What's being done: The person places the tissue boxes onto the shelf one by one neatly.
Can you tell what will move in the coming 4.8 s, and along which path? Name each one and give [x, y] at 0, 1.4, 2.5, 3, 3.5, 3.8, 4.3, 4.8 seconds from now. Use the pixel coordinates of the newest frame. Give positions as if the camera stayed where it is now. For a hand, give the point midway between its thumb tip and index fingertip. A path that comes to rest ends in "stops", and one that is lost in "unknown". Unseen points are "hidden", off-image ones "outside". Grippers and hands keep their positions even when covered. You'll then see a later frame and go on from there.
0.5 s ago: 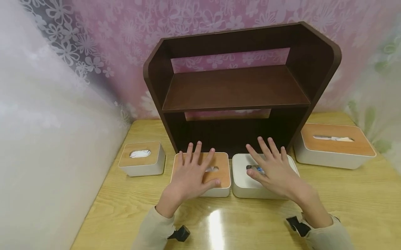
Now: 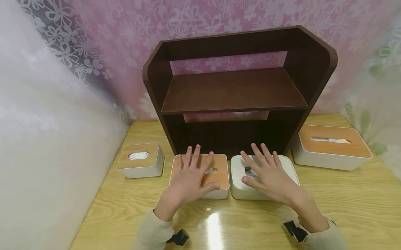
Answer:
right hand: [246, 164] [225, 176] [222, 180] [223, 182] [223, 181] [225, 181] [225, 179] [216, 178]

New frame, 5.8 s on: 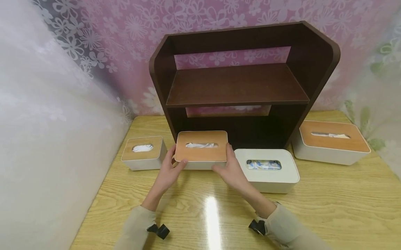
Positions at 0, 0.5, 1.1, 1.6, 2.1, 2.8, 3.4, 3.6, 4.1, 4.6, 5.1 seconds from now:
medium white tissue box with wooden lid: [202, 150] [201, 146] [201, 145] [202, 142] [202, 142] [203, 139] [204, 135] [204, 134] [204, 132] stops
left hand: [186, 151] [186, 149] [185, 150] [186, 150] [186, 151] [189, 151] [191, 149] [191, 148] [191, 144] [192, 144] [197, 146]
right hand: [224, 153] [227, 149] [228, 147] [227, 144] [227, 152] [230, 147] [235, 138] [236, 137] [231, 137] [231, 136] [237, 138]

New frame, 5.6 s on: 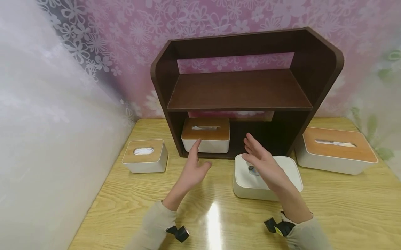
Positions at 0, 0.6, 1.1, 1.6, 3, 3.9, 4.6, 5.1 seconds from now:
cream tissue box: [268, 177] [268, 177] [268, 177] [267, 176] [265, 173] [263, 165] [261, 161] [261, 160]
left hand: [209, 149] [224, 155] [235, 166] [241, 172] [242, 170] [240, 167] [238, 163] [238, 162]
right hand: [248, 143] [274, 161] [290, 168] [297, 174] [292, 172] [292, 165] [290, 161] [290, 160]

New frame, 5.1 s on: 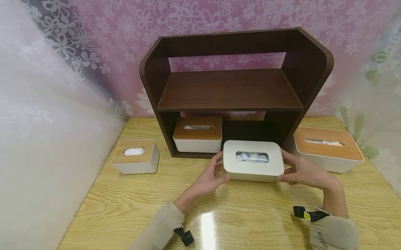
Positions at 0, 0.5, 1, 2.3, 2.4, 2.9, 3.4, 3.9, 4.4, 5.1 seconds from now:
cream tissue box: [253, 160] [253, 159] [253, 160] [252, 153] [252, 153] [251, 149] [250, 146] [250, 145] [251, 145] [249, 141]
left hand: [230, 163] [230, 167] [230, 169] [230, 165] [230, 165] [231, 165] [233, 161] [233, 160] [234, 160] [236, 156]
right hand: [281, 161] [279, 167] [281, 176] [278, 168] [278, 167] [278, 162] [277, 155] [276, 152] [274, 155] [275, 151]

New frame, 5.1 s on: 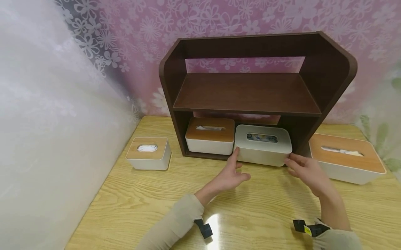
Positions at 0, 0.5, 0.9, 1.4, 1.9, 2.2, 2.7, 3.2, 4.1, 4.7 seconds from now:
left hand: [247, 159] [248, 158] [247, 156] [247, 157] [227, 164] [214, 165] [191, 163] [163, 152] [130, 150] [135, 150]
right hand: [289, 157] [286, 156] [283, 154] [281, 155] [258, 159] [240, 167] [210, 172] [196, 170] [177, 161] [170, 157]

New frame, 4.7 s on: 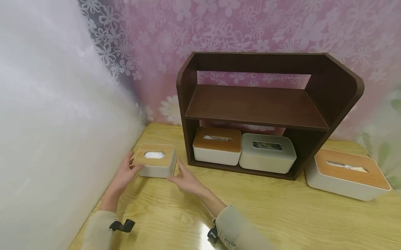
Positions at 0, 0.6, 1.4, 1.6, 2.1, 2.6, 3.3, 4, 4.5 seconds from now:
small white tissue box with bamboo lid: [155, 160] [155, 160] [154, 160] [154, 158] [154, 157] [152, 153] [152, 150] [161, 150] [171, 144]
left hand: [143, 155] [146, 157] [147, 155] [147, 155] [147, 156] [144, 155] [142, 154] [147, 154] [154, 150]
right hand: [178, 164] [174, 169] [173, 167] [172, 167] [173, 166] [173, 162] [175, 159] [189, 157] [204, 153]

